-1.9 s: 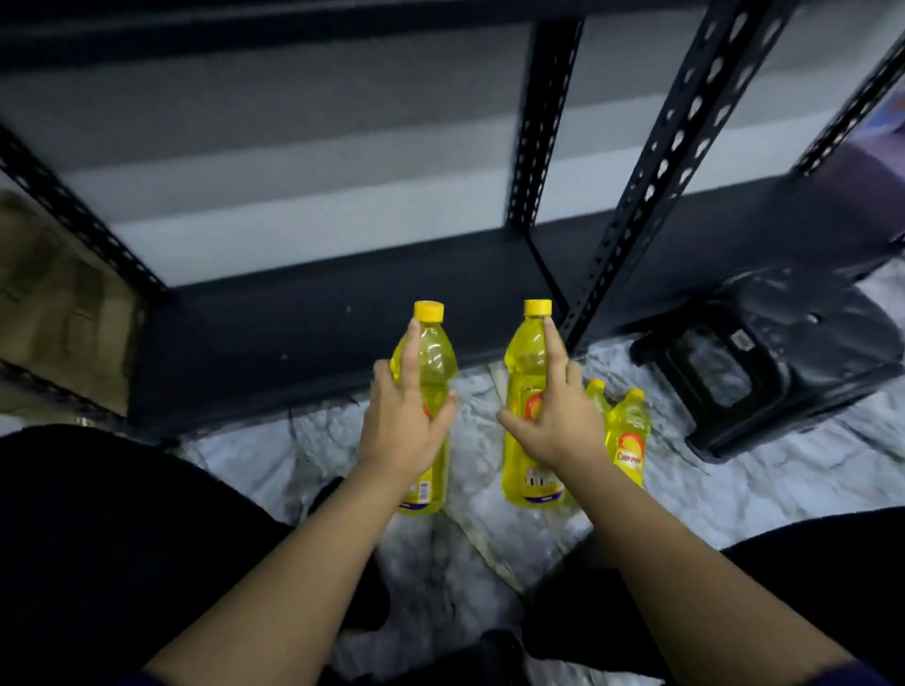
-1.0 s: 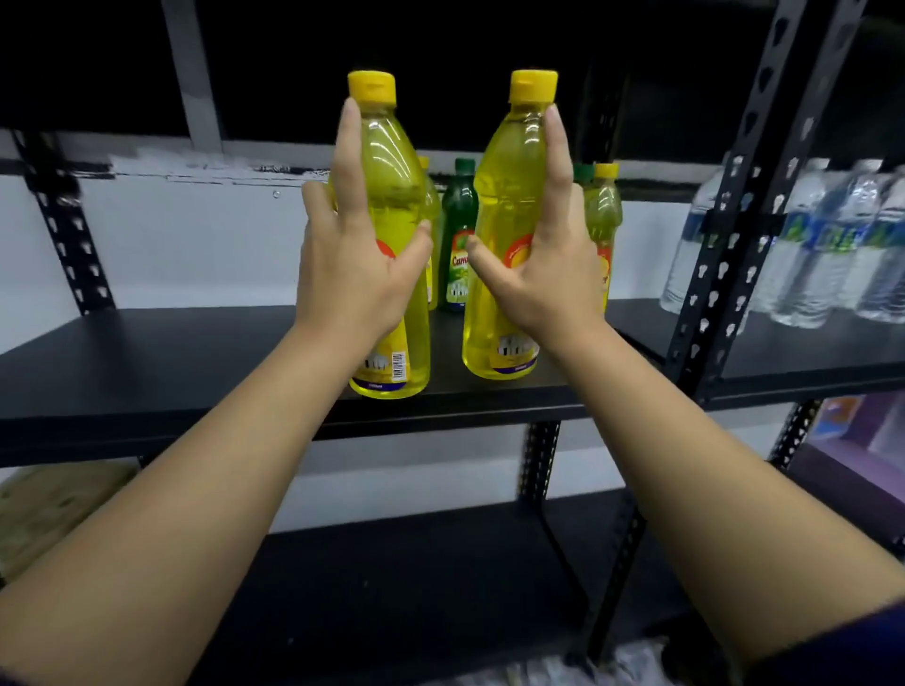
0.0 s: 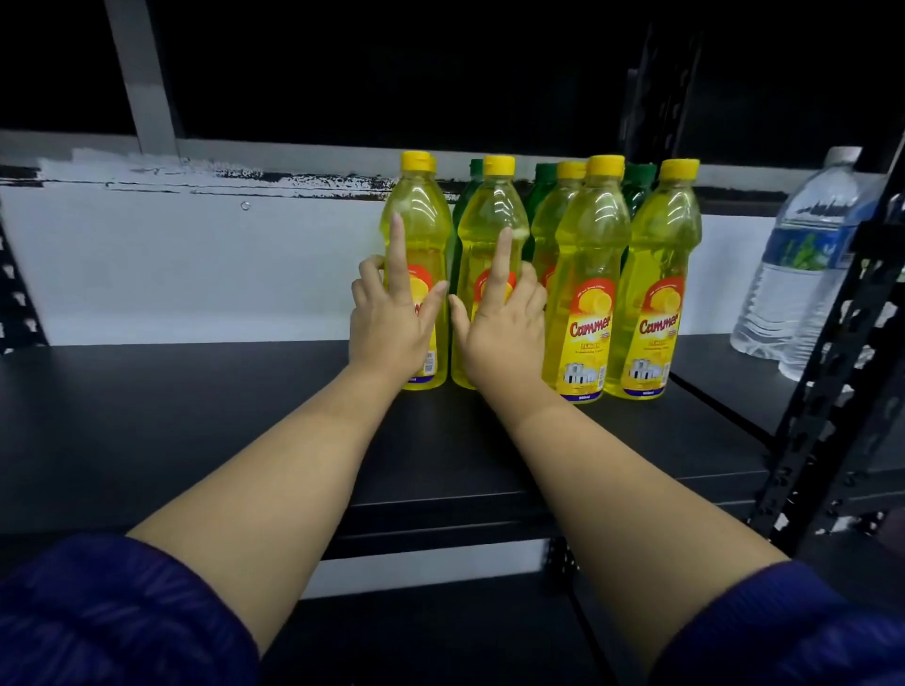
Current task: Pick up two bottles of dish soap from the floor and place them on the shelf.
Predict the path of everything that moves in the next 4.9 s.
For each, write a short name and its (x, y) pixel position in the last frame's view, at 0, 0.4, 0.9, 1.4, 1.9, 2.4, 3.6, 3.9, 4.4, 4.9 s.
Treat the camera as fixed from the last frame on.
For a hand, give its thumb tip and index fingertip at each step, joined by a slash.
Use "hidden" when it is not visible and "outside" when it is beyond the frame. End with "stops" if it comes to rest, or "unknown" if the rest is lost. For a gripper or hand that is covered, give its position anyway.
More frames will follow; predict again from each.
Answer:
yellow dish soap bottle: (417, 272) (421, 266) (425, 263) (430, 318) stops
yellow dish soap bottle: (491, 273) (489, 268) (492, 266) (474, 245) stops
left hand: (444, 279)/(389, 219) (436, 346)/(399, 246) (446, 356)/(406, 253) (441, 539)/(417, 489) outside outside outside outside outside outside
right hand: (455, 295)/(514, 238) (465, 334)/(512, 253) (477, 354)/(508, 271) (524, 523)/(537, 446) outside outside outside outside outside outside

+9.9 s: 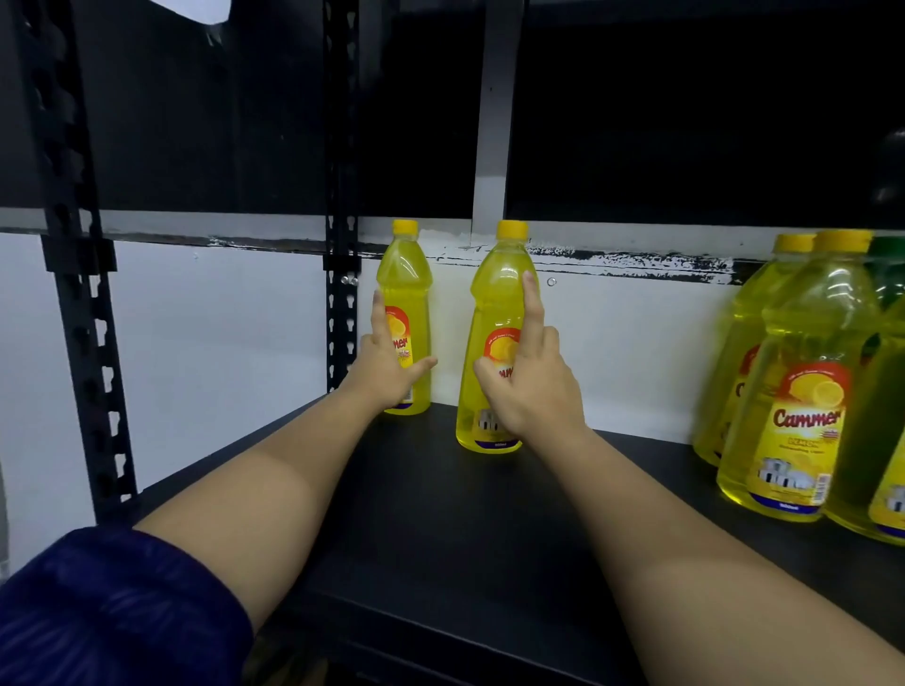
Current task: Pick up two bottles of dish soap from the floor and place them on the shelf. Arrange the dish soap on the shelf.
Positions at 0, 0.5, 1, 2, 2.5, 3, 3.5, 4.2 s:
yellow dish soap bottle: (499, 339) (419, 337) (362, 336) (354, 335) stops
yellow dish soap bottle: outside outside outside outside outside outside outside (856, 426)
left hand: (435, 356)/(377, 287) (438, 388)/(380, 338) (406, 405)/(342, 366) (413, 518)/(358, 499) outside/(754, 660) outside outside outside
right hand: (484, 352)/(539, 273) (445, 378)/(473, 317) (471, 457)/(494, 433) (544, 540)/(558, 530) outside outside outside outside

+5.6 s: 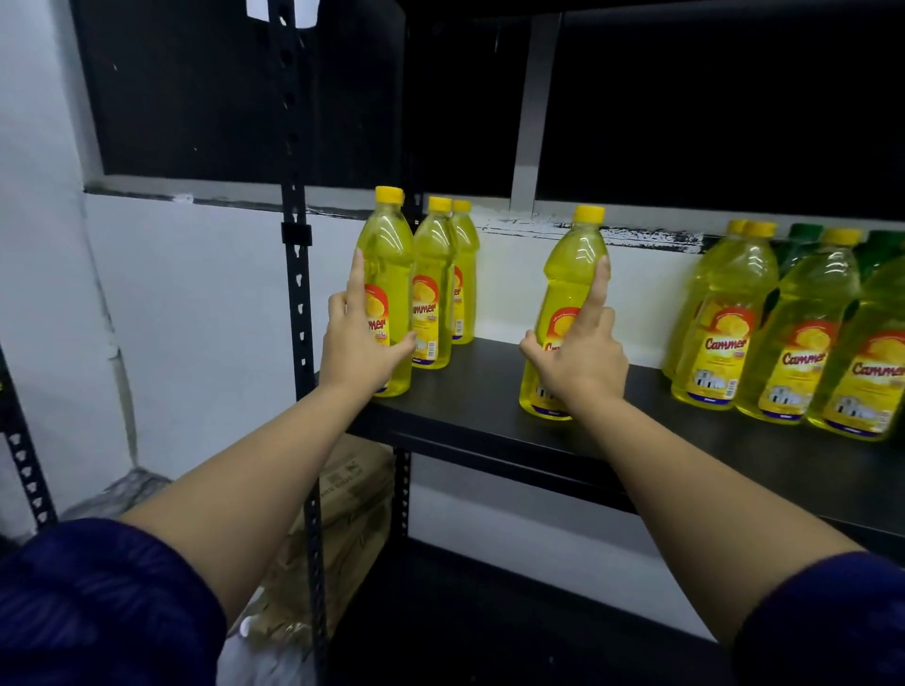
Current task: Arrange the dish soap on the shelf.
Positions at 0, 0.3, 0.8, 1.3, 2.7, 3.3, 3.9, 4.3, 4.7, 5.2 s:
yellow dish soap bottle: (728, 317) (728, 317) (728, 317) (728, 317) (728, 317) (728, 317) (722, 317) (622, 308) (555, 300) (546, 298)
yellow dish soap bottle: (803, 328) (803, 328) (803, 328) (803, 328) (803, 328) (803, 328) (800, 329) (743, 326) (657, 320) (645, 318)
yellow dish soap bottle: (567, 314) (569, 314) (571, 306) (554, 286) (570, 284) stops
left hand: (420, 333)/(356, 252) (423, 339)/(358, 261) (519, 389)/(491, 362) (520, 378)/(492, 359) (607, 393)/(580, 401) (772, 325)/(737, 293) (749, 330)/(705, 304) (642, 325)/(601, 289) (572, 323)/(538, 290) (573, 347)/(522, 326)
right hand: (534, 330)/(611, 262) (527, 336)/(610, 271) (533, 339)/(606, 271) (524, 314)/(582, 260) (688, 386)/(719, 391) (834, 314)/(897, 259) (792, 294)/(870, 256) (733, 294)/(789, 263) (641, 287)/(696, 250) (633, 293)/(688, 256)

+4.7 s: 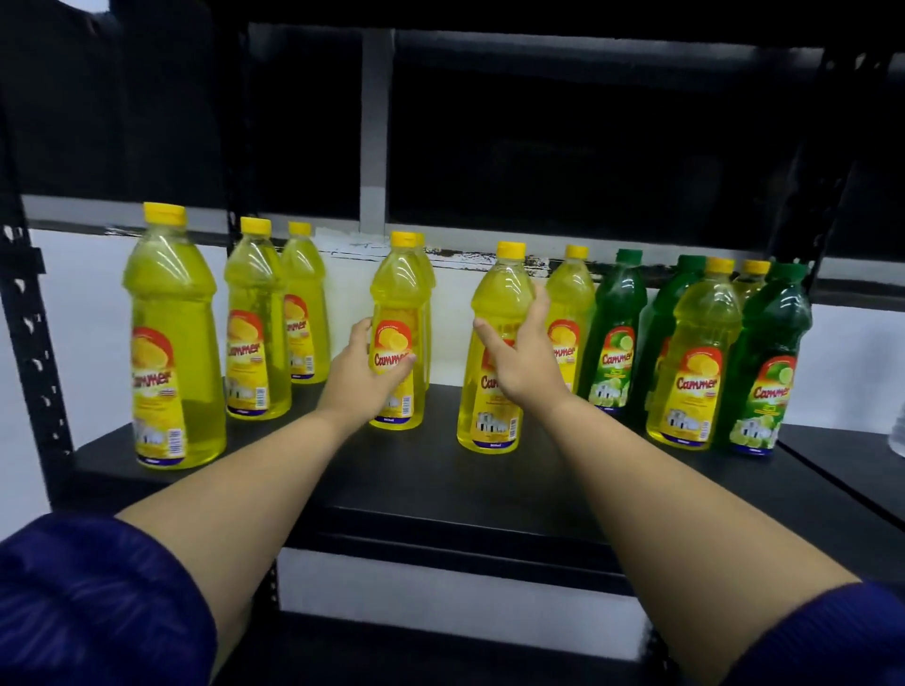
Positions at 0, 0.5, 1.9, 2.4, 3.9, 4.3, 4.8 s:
yellow dish soap bottle: (499, 349) (487, 348) (358, 346) (336, 350) (344, 351) stops
yellow dish soap bottle: (699, 355) (699, 355) (699, 355) (699, 355) (699, 355) (700, 354) (651, 349)
green dish soap bottle: (768, 361) (768, 361) (768, 361) (768, 361) (768, 361) (768, 361) (740, 358)
left hand: (415, 357)/(380, 322) (423, 383)/(370, 361) (391, 450)/(320, 397) (371, 452)/(311, 409) (641, 417)/(617, 399) (728, 374)/(673, 312) (673, 375)/(624, 327)
right hand: (477, 317)/(528, 276) (471, 322)/(522, 282) (479, 444)/(498, 435) (475, 456)/(494, 450) (752, 377)/(770, 372) (766, 344)/(838, 305) (738, 356)/(778, 335)

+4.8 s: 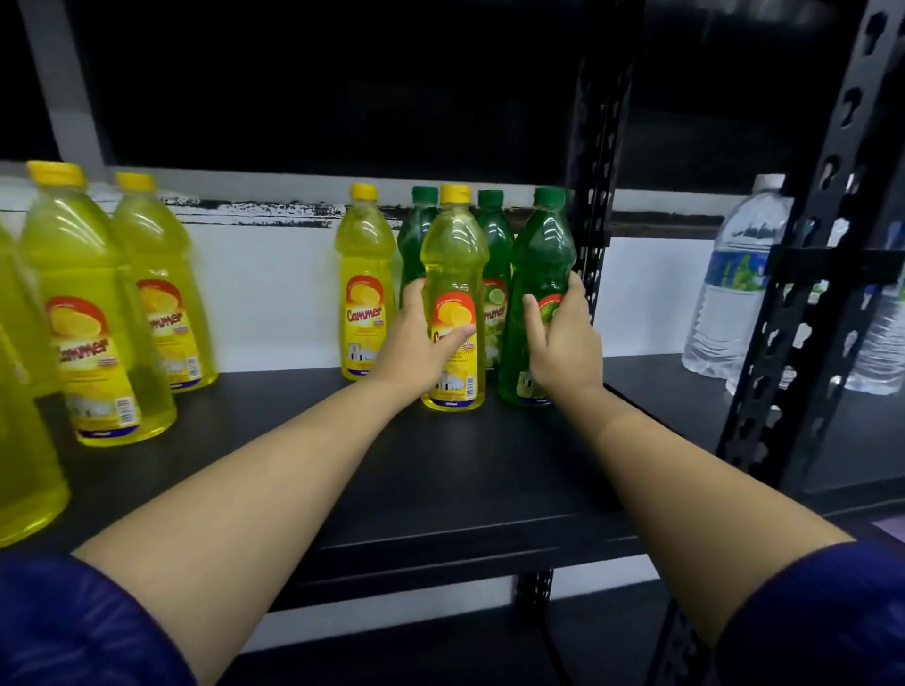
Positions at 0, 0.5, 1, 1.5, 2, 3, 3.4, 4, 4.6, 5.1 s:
yellow dish soap bottle: (454, 298) (291, 308) (246, 310) (239, 308) (233, 308) (290, 301) stops
yellow dish soap bottle: (366, 283) (366, 283) (366, 283) (360, 285) (320, 283) hidden hidden hidden (324, 278) (324, 278)
green dish soap bottle: (539, 297) (459, 302) (461, 287) (461, 287) (461, 287) (461, 287) (461, 287) (456, 302) (429, 299) (430, 282)
left hand: (472, 324)/(423, 276) (306, 335)/(268, 285) (270, 340)/(205, 288) (277, 339)/(184, 262) (272, 335)/(171, 258) (324, 361)/(274, 321) (317, 374)/(265, 363) (465, 356)/(406, 277) (458, 359)/(393, 271) (547, 289)/(518, 222)
right hand: (531, 294)/(571, 269) (452, 302)/(518, 268) (327, 299)/(354, 215) (337, 270)/(385, 196) (303, 281)/(349, 210) (348, 448)/(356, 418) (395, 412)/(397, 405) (458, 386)/(486, 349) (500, 361)/(537, 331) (547, 326)/(591, 295)

